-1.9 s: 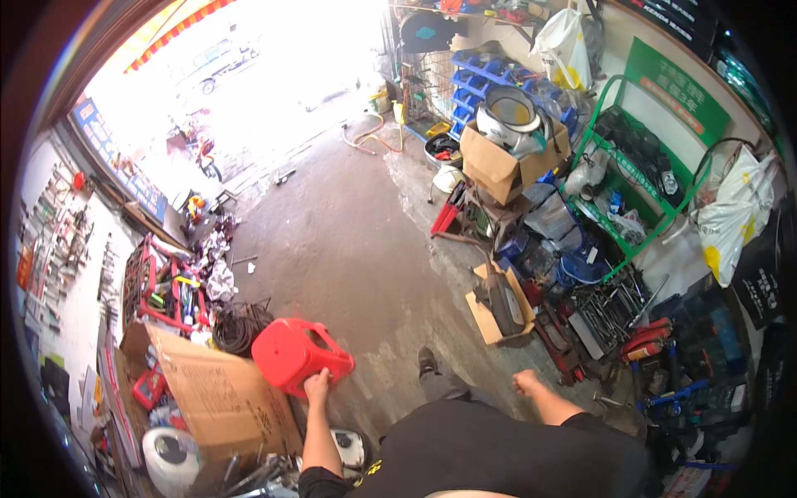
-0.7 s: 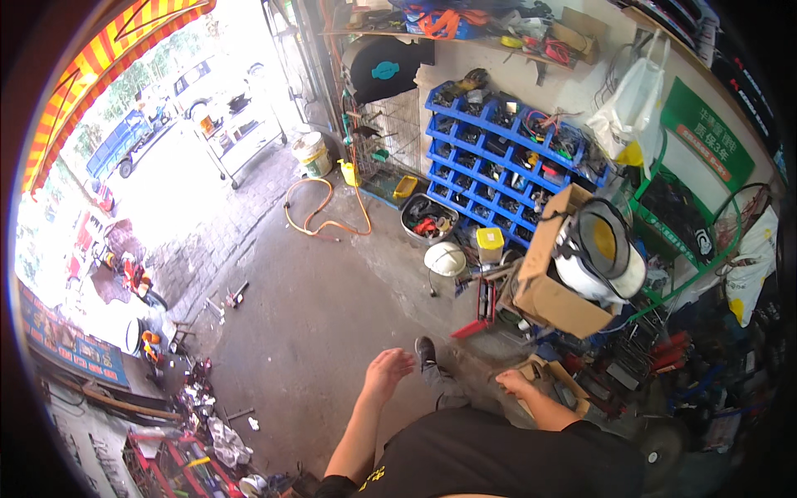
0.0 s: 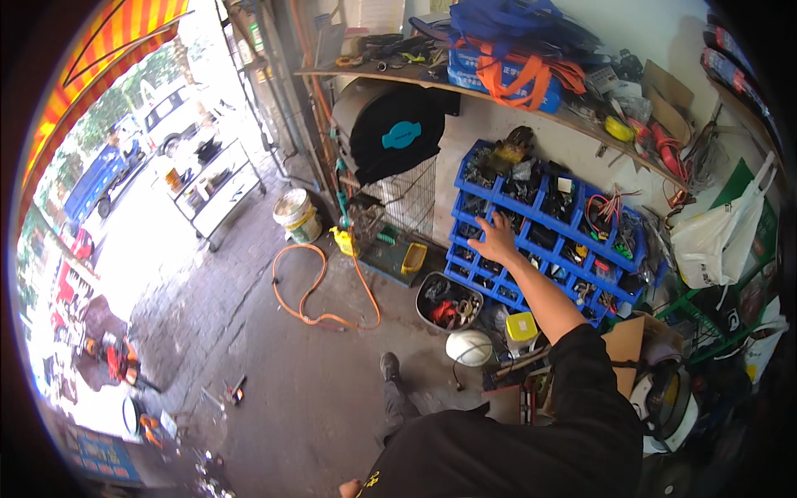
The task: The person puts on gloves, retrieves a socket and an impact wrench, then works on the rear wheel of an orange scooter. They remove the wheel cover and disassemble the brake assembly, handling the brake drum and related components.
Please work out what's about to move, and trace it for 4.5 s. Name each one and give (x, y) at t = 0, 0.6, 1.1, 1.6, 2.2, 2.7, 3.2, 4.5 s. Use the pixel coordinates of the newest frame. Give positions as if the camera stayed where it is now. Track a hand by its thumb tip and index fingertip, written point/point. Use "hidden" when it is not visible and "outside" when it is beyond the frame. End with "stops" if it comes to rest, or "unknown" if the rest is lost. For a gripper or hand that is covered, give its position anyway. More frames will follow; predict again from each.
left hand: (364, 476)/(365, 478) (284, 306)/(287, 308) (329, 372)/(331, 376) (385, 257)/(383, 247) (313, 376)/(306, 369) (353, 383)/(355, 379) (254, 305)/(264, 299) (220, 322)/(223, 311)
right hand: (469, 244)/(477, 219) (495, 179)/(500, 174) (545, 150)/(549, 147) (451, 178)/(450, 171) (307, 360)/(308, 355) (321, 360)/(321, 352) (261, 346)/(264, 341) (261, 384)/(269, 372)

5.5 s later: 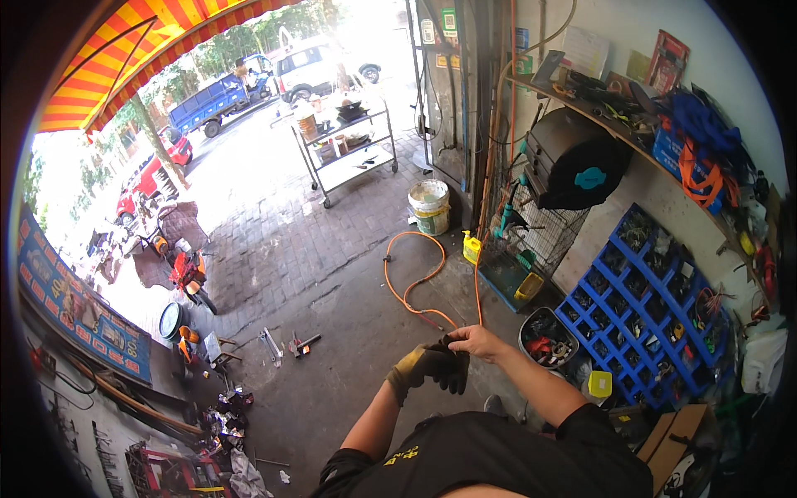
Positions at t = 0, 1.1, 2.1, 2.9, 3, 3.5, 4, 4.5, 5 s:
left hand: (449, 359)/(456, 362) (451, 386)/(453, 381) (480, 366)/(482, 365) (491, 358)/(488, 355) (490, 367)/(488, 363) (468, 360)/(470, 355) (508, 339)/(505, 334) (580, 451)/(590, 442) (558, 444)/(556, 412)
right hand: (446, 345)/(443, 340) (463, 371)/(469, 379) (444, 364)/(432, 344) (446, 299)/(433, 284) (447, 308)/(438, 293) (501, 298)/(484, 312) (511, 332)/(483, 360) (555, 459)/(532, 471) (604, 457)/(585, 457)

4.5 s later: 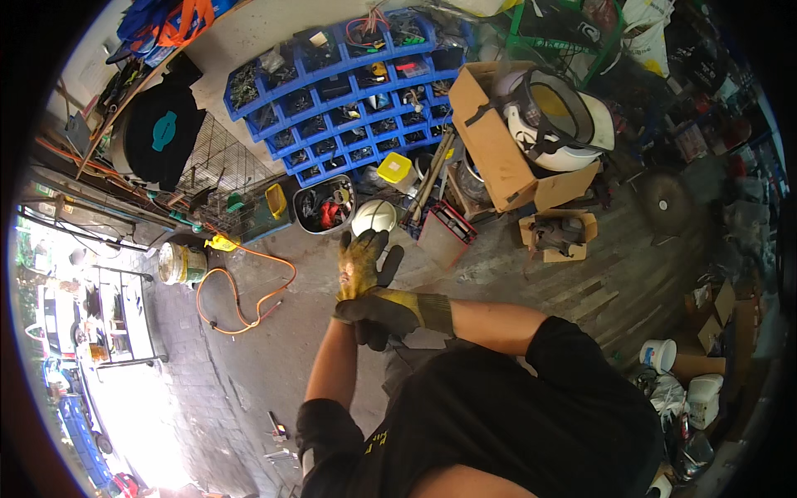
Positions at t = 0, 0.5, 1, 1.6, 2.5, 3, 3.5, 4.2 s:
red scissor lift jack with black top: (445, 233) (445, 233) (440, 228) (442, 226) (423, 246) (364, 270) (284, 318) hidden
left hand: (389, 255)/(382, 240) (390, 261)/(359, 248) (376, 372)/(379, 377) (394, 354)/(395, 355) (425, 403)/(432, 404) (440, 421)/(449, 417) (371, 455)/(365, 459) (249, 489)/(253, 489)
right hand: (344, 312)/(356, 334) (435, 216)/(424, 236) (450, 229)/(460, 232) (439, 235)/(446, 237) (428, 259)/(432, 260) (378, 282)/(384, 283) (280, 347)/(285, 348) (183, 412)/(186, 412)

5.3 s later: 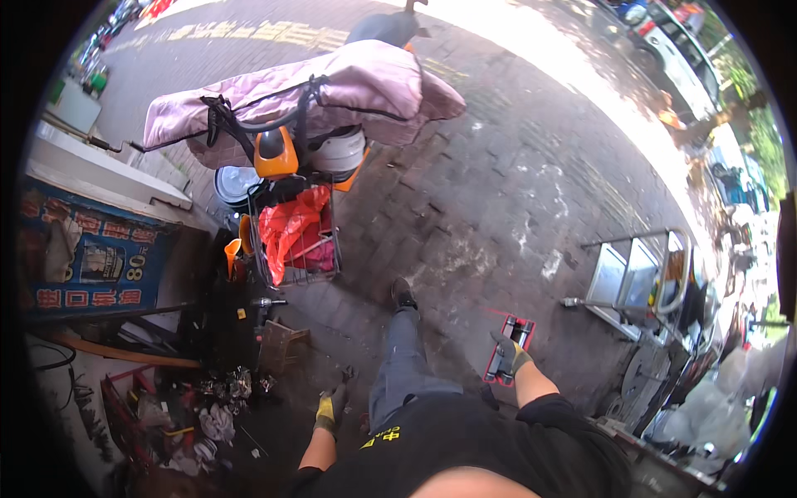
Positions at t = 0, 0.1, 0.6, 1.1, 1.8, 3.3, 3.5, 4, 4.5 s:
red scissor lift jack with black top: (508, 347) (489, 297) (388, 194) (392, 212) (395, 217) (363, 189) stops
left hand: (345, 400)/(346, 393) (347, 365)/(354, 367) (386, 374)/(391, 374) (389, 266)/(385, 261) (410, 255)/(416, 233) (409, 260)/(402, 246) (413, 253)/(410, 236) (423, 250)/(421, 247) (428, 256)/(424, 253)
right hand: (493, 335)/(482, 340) (475, 296)/(466, 303) (403, 214)/(397, 212) (434, 229)/(427, 233) (431, 244)/(424, 244) (366, 184)/(366, 195) (376, 197)/(389, 203) (414, 228)/(406, 235) (410, 232)/(402, 247)

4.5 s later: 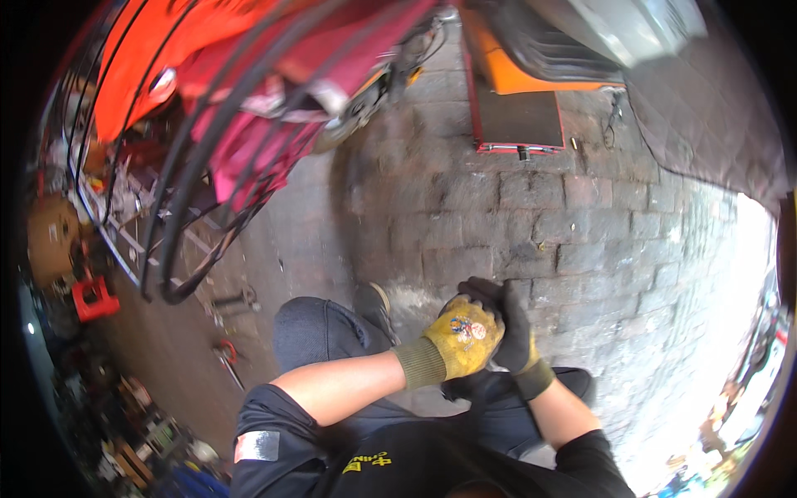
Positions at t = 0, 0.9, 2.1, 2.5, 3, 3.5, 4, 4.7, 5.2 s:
left hand: (486, 346)/(487, 330) (298, 454)/(282, 419) unknown
right hand: (514, 284)/(471, 281) (342, 412)/(352, 397) (165, 300)/(181, 303) (49, 201)/(55, 197) (77, 284)/(78, 282) (77, 321)/(79, 314) (76, 332)/(77, 329) (78, 355)/(81, 352) (99, 402)/(101, 399)

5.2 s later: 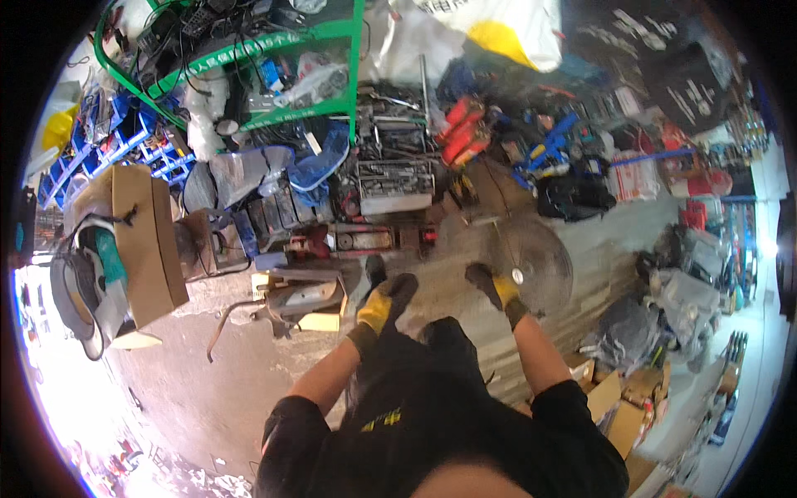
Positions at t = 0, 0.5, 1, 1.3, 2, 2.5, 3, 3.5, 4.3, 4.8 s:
long metal socket: hidden hidden hidden (417, 173) (341, 365) (329, 461) outside (252, 473) outside outside
left hand: (409, 290)/(411, 283) (366, 302)/(367, 296) (400, 303)/(402, 298) (387, 291)/(389, 285) (324, 353)/(329, 349) (316, 462)/(310, 444) outside/(268, 496) (247, 473)/(250, 464) outside outside
right hand: (471, 270)/(469, 267) (412, 183)/(412, 175) (413, 171)/(413, 164) (406, 171)/(410, 171) (377, 324)/(377, 311) (325, 411)/(331, 409) (264, 442)/(268, 434) (355, 372)/(360, 377) (206, 450)/(213, 441) (184, 434)/(190, 431)

